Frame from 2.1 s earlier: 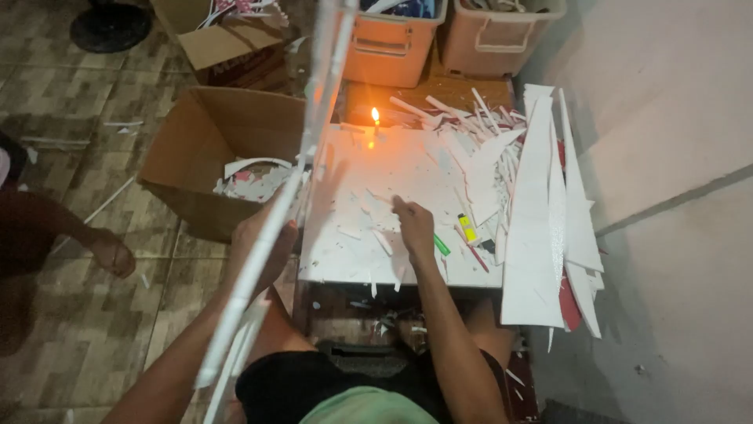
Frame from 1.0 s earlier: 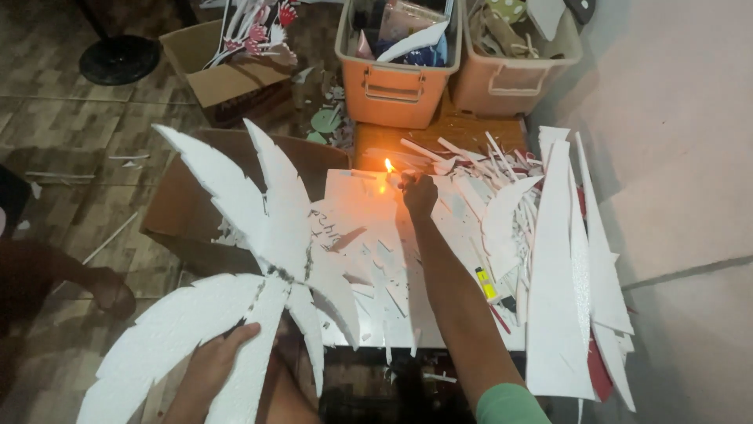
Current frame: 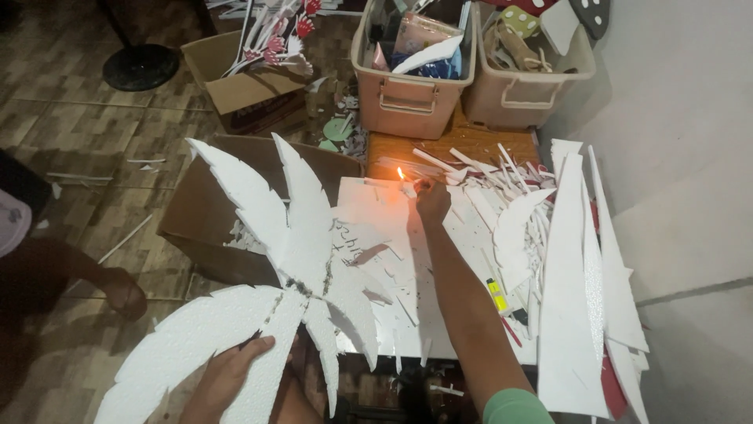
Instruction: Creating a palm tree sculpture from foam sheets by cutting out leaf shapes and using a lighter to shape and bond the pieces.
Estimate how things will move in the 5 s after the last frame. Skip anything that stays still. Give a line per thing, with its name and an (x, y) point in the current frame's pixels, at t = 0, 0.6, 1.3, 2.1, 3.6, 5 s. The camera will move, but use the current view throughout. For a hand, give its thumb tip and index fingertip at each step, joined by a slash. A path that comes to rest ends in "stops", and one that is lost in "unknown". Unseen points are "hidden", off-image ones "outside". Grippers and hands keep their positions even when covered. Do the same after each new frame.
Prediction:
white foam palm tree: (298, 292) (348, 262) (378, 289) (367, 289) (296, 322) (331, 268)
small thin white stick: (411, 180) (383, 273) (380, 318) (382, 304) hidden hidden
left hand: (269, 341)/(265, 354) (320, 321)/(309, 319) (364, 350)/(355, 352) (351, 351)/(343, 355) (277, 420)/(265, 340) (314, 297)/(325, 287)
right hand: (420, 187)/(418, 186) (398, 278)/(397, 264) (382, 322)/(390, 320) (403, 310)/(400, 305) (461, 304)/(479, 292) (346, 293)/(358, 282)

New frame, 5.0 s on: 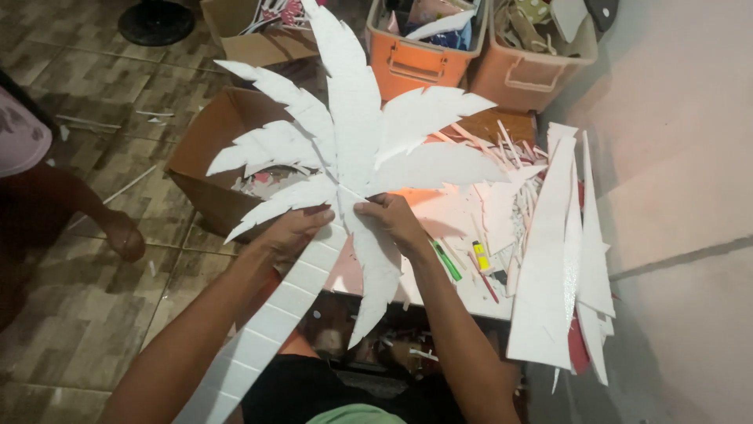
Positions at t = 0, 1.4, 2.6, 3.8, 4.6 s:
green-handled knife: (442, 256) (442, 256) (442, 256) (443, 244) (358, 188)
left hand: (322, 215)/(332, 212) (319, 210)/(319, 211) (314, 210)/(320, 208) (313, 213)/(323, 214) (316, 199)/(335, 202)
right hand: (353, 208)/(363, 207) (340, 230)/(344, 206) (328, 213)/(328, 195) (443, 253)/(449, 253) (333, 199)/(348, 205)

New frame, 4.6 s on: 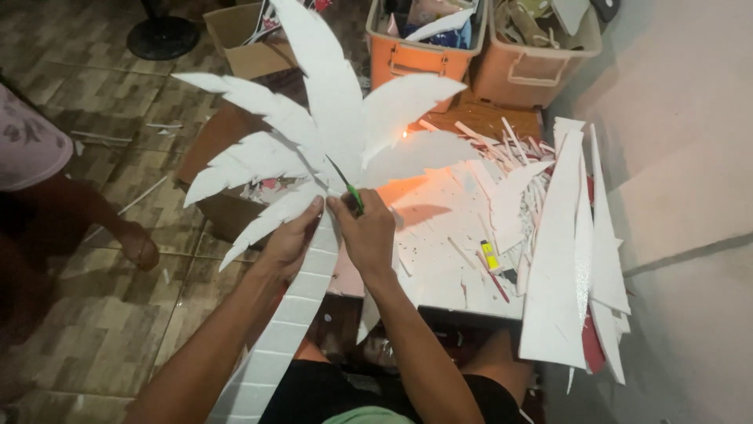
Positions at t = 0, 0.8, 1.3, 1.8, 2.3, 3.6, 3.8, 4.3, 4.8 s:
white foam palm tree: (329, 188) (310, 170) (306, 170) (294, 174) (326, 198) (399, 268) (403, 270) (401, 266) (400, 262)
green-handled knife: (349, 188) (321, 190) (314, 192) (351, 179) (373, 208) (417, 279) (407, 275) (403, 269) (403, 265)
left hand: (313, 202)/(332, 204) (292, 182)/(313, 183) (287, 182)/(306, 182) (290, 200)/(307, 200) (312, 215)/(324, 217) (392, 280)/(383, 268) stops
right hand: (327, 201)/(343, 207) (329, 216)/(332, 191) (319, 219)/(321, 195) (360, 196)/(361, 183) (364, 212)/(372, 204) (418, 289)/(420, 283) (420, 286)/(412, 274) (417, 274)/(412, 271) (415, 270)/(413, 266)

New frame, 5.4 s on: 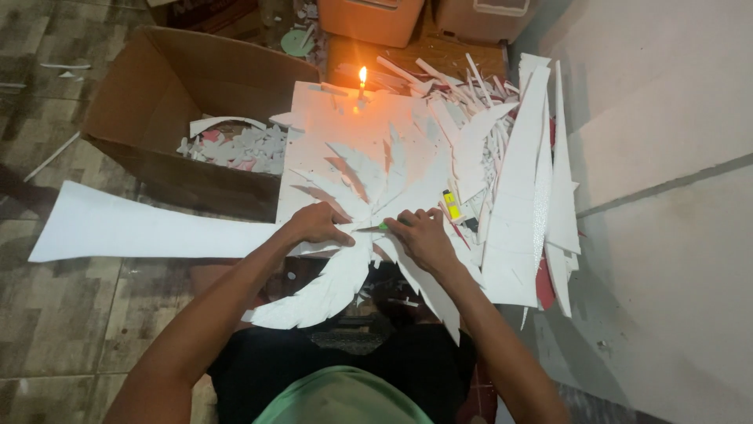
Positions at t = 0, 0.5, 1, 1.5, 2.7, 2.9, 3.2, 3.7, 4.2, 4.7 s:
green-handled knife: (379, 228) (377, 227) (373, 229) (374, 227) (391, 220) (367, 233) (362, 236) (368, 230) (376, 225) (390, 216)
right hand: (396, 231)/(391, 228) (393, 228)/(388, 225) (388, 231)/(383, 228) (391, 231)/(384, 226) (405, 224)/(397, 221) (380, 238)/(375, 235) (374, 241)/(369, 236) (384, 234)/(376, 229) (389, 226)/(386, 225) (404, 221)/(399, 219)

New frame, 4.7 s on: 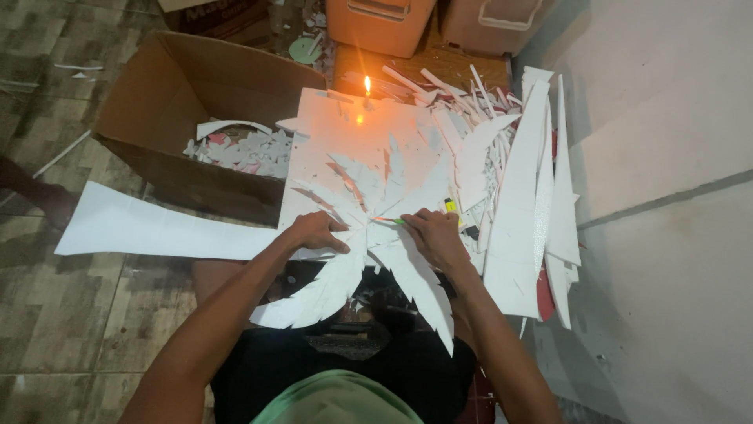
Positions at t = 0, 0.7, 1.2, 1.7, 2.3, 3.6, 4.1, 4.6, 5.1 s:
white foam palm tree: (362, 227) (366, 234) (364, 238) (365, 232) (371, 231) (341, 171) (328, 160) (322, 169) (355, 196)
green-handled knife: (395, 221) (438, 227) (386, 270) (387, 269) (389, 276) (399, 210) (440, 221) (412, 263) (560, 121)
left hand: (347, 250)/(345, 231) (347, 219)/(353, 218) (324, 203)/(332, 199) (326, 236)/(314, 227) (329, 242)/(329, 230) (330, 193)/(323, 185) (322, 185)/(314, 180) (312, 198)/(308, 192) (338, 210)/(332, 202)
right hand: (408, 227)/(404, 225) (423, 234)/(425, 239) (379, 279)/(378, 290) (374, 272)/(368, 269) (367, 283)/(363, 274) (377, 220)/(365, 209) (423, 215)/(412, 216) (398, 262)/(398, 266) (532, 102)/(533, 96)

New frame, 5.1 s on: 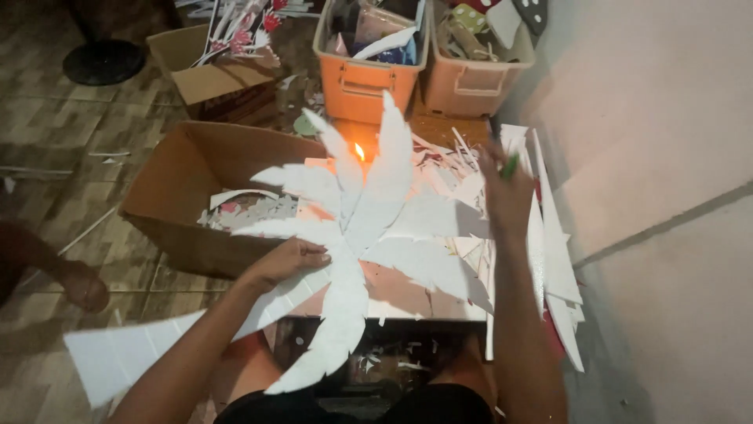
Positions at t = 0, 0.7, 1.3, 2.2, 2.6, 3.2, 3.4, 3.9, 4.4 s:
white foam palm tree: (345, 245) (340, 268) (330, 263) (302, 229) (312, 221) (314, 211) (313, 202) (320, 195) (317, 194)
green-handled knife: (508, 166) (458, 148) (454, 156) (386, 231) (371, 249) (379, 242) (379, 237) (385, 232) (407, 235)
left hand: (329, 259)/(325, 252) (316, 282)/(321, 278) (320, 282)/(318, 278) (291, 269)/(289, 247) (305, 270)/(302, 242) (304, 257)/(302, 240) (302, 251)/(301, 235) (303, 262)/(310, 244) (298, 260)/(304, 245)
right hand: (482, 152)/(484, 148) (430, 166)/(439, 170) (426, 178)/(434, 171) (363, 242)/(366, 232) (344, 261)/(353, 256) (349, 256)/(357, 247) (348, 246)/(356, 237) (352, 241)/(358, 230) (382, 227)/(384, 221)

